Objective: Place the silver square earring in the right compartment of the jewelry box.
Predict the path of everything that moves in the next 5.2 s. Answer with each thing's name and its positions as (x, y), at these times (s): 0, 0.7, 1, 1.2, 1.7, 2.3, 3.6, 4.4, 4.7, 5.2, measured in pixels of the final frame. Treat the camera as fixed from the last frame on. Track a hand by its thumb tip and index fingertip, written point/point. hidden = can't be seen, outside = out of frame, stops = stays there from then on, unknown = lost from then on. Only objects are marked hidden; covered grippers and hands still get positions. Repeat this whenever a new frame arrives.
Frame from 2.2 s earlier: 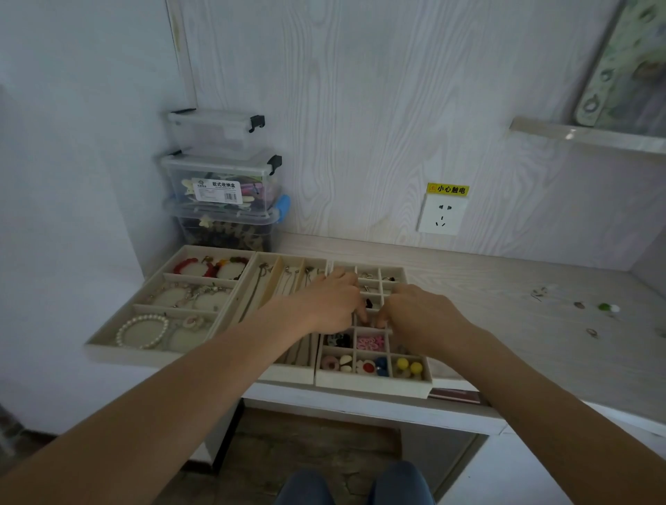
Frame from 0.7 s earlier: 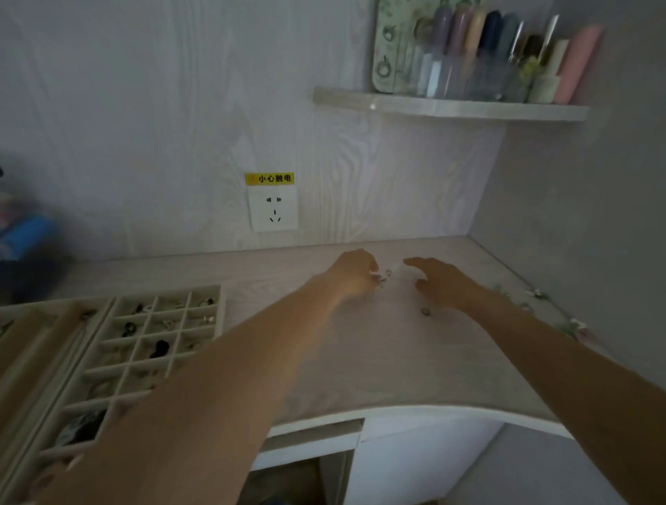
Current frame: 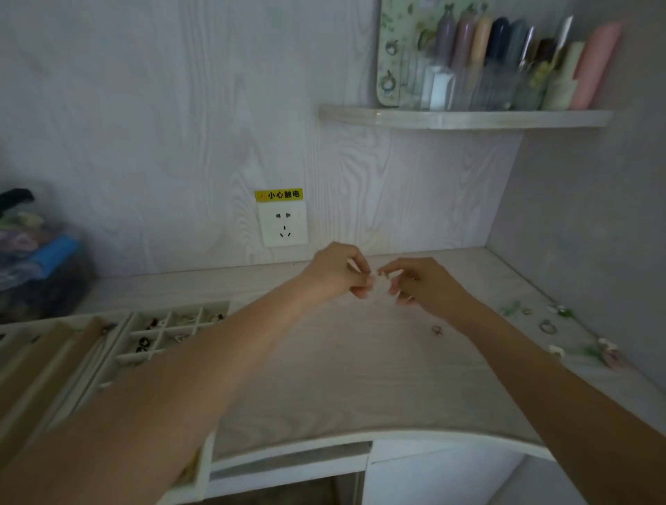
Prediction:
silver square earring: (373, 277) (122, 406) (104, 408) (117, 387) (155, 393) (146, 392) hidden hidden hidden hidden
silver square earring: (382, 275) (153, 404) (125, 409) (149, 383) (165, 373) (160, 377) hidden hidden hidden hidden
left hand: (376, 279)/(368, 275) (112, 405)/(126, 402) (100, 407)/(113, 400) (113, 382)/(126, 378) (143, 391)/(153, 382) (142, 374)/(141, 374) (155, 392)/(158, 379) (140, 361)/(151, 359) (115, 392)/(161, 385) (108, 397)/(158, 383)
right hand: (400, 279)/(379, 277) (170, 415)/(157, 411) (143, 409)/(123, 404) (145, 379)/(154, 386) (165, 356)/(161, 361) (156, 368)/(157, 368) (159, 379)/(163, 380) (172, 373)/(178, 379) (165, 375)/(172, 380) (171, 371)/(181, 375)

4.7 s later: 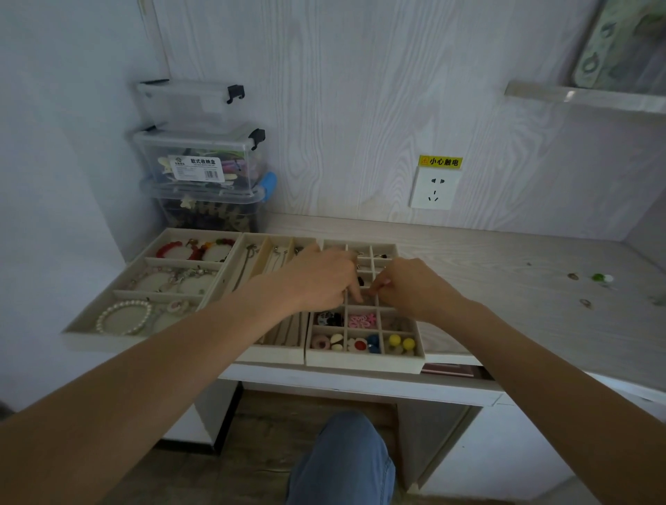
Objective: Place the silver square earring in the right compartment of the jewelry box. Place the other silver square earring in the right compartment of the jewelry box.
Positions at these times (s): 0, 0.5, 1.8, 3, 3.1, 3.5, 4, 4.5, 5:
small gold earring: (573, 276) (573, 276) hidden hidden hidden (560, 243) (495, 222) hidden hidden
green and white flower earring: (603, 278) (603, 278) (603, 278) (603, 278) (597, 284) (597, 264) (506, 226) (427, 221) hidden
left hand: (343, 289)/(368, 293) (338, 291)/(364, 292) (490, 263)/(498, 259) (580, 276)/(579, 276) (573, 273)/(574, 277) (562, 236)/(562, 243) (497, 212)/(492, 215) (425, 209)/(421, 215) (397, 225)/(394, 229)
right hand: (373, 286)/(368, 292) (374, 284)/(373, 291) (538, 279)/(526, 261) (596, 290)/(594, 270) (595, 289)/(585, 273) (589, 267)/(591, 265) (494, 218)/(485, 220) (420, 224)/(417, 223) (396, 238)/(394, 235)

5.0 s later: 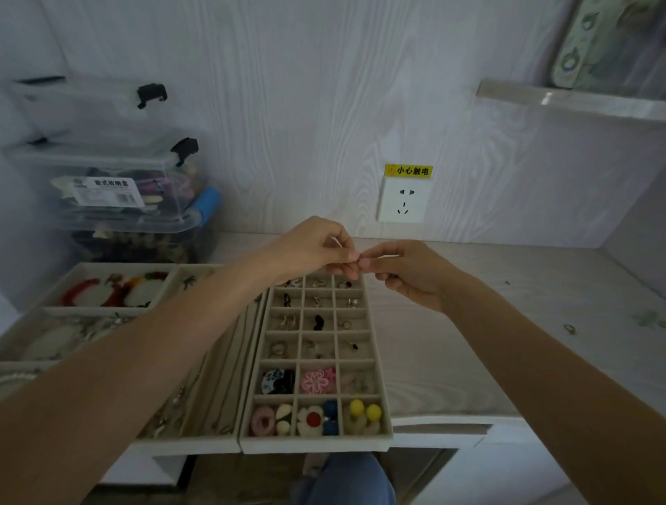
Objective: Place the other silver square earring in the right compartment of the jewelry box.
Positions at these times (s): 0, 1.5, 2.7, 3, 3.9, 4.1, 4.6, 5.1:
green and white flower earring: hidden hidden hidden (362, 266) (365, 270) (353, 268) (344, 281) (321, 276)
left hand: (359, 255)/(355, 258) (338, 281)/(331, 276) (345, 282)/(342, 276) (350, 242)/(357, 248) (373, 273)/(366, 245) (371, 270)/(358, 241) (333, 267)/(343, 257) (324, 262)/(329, 258)
right hand: (358, 269)/(356, 264) (357, 271)/(357, 267) (347, 276)/(357, 272) (364, 264)/(352, 264) (365, 262)/(359, 249) (353, 254)/(348, 245) (353, 250)/(345, 261) (336, 269)/(327, 256)

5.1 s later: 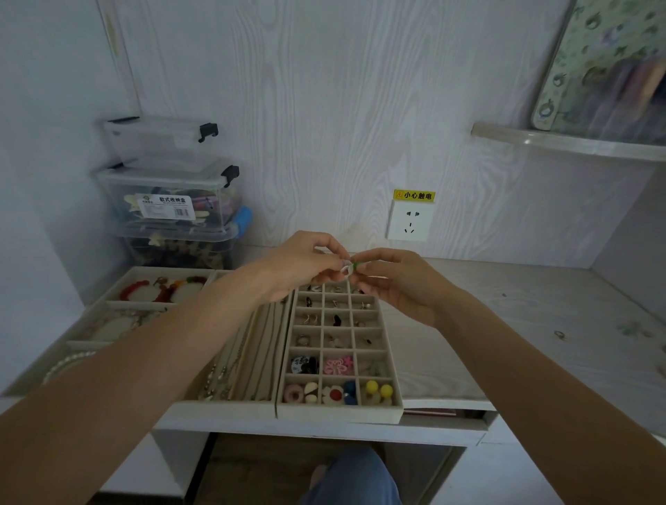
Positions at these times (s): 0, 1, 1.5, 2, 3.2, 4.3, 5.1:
green and white flower earring: (350, 268) (312, 280) (313, 291) (313, 297) (309, 297) (307, 298) (310, 302)
left hand: (345, 266)/(350, 263) (314, 284)/(313, 277) (319, 293)/(317, 288) (318, 296)/(313, 293) (308, 289)/(305, 287) stops
right hand: (356, 271)/(348, 261) (317, 272)/(315, 271) (319, 281)/(315, 280) (315, 287)/(314, 284) (313, 290)/(311, 288) (315, 295)/(314, 291) (318, 284)/(311, 284)

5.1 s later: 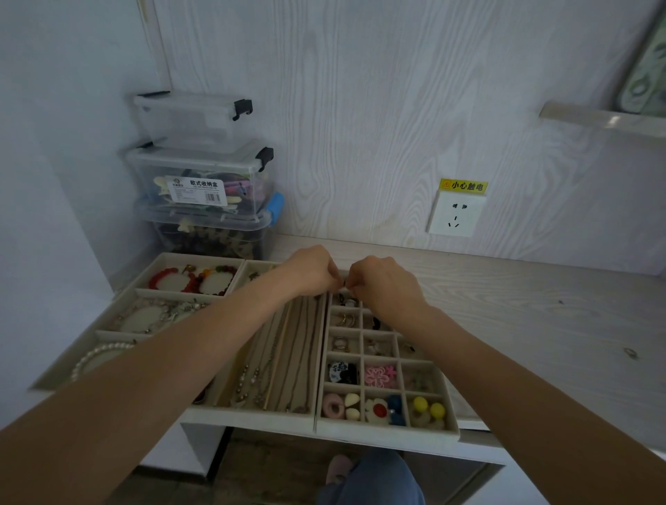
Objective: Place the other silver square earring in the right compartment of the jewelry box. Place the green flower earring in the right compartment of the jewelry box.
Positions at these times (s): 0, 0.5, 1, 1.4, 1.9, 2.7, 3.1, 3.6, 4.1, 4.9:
left hand: (341, 282)/(339, 283) (347, 293)/(341, 288) (344, 302)/(333, 284) (342, 301)/(336, 280) (340, 294)/(339, 276) (340, 287)/(335, 289) (349, 279)/(346, 272) (548, 282)/(540, 290) outside outside
right hand: (355, 281)/(347, 280) (354, 289)/(347, 287) (350, 294)/(352, 290) (347, 296)/(353, 291) (356, 290)/(359, 287) (361, 289)/(357, 286) (400, 272)/(389, 275) (588, 308)/(578, 289) outside outside

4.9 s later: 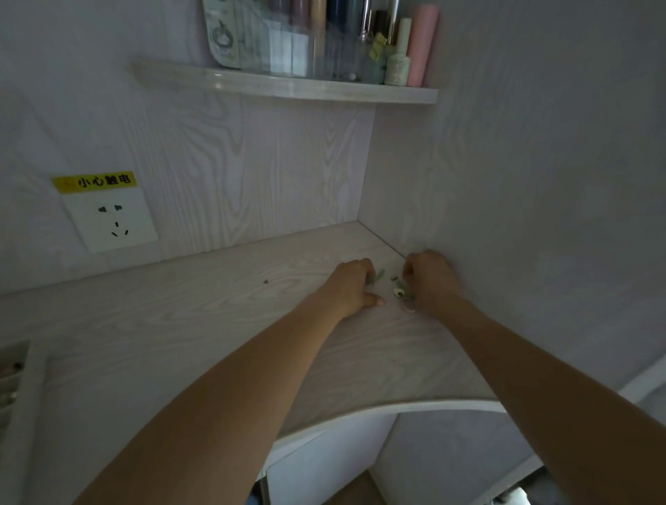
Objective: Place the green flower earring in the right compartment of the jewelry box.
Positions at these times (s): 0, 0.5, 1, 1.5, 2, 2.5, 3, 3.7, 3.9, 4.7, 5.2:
green and white flower earring: (396, 267) (380, 263) (240, 297) outside outside outside outside outside outside outside outside
left hand: (386, 300)/(374, 275) (359, 284)/(361, 261) (229, 287)/(230, 278) outside outside outside outside outside outside outside outside
right hand: (413, 274)/(411, 271) (378, 261)/(378, 257) (237, 284)/(235, 277) outside outside outside outside outside outside outside outside

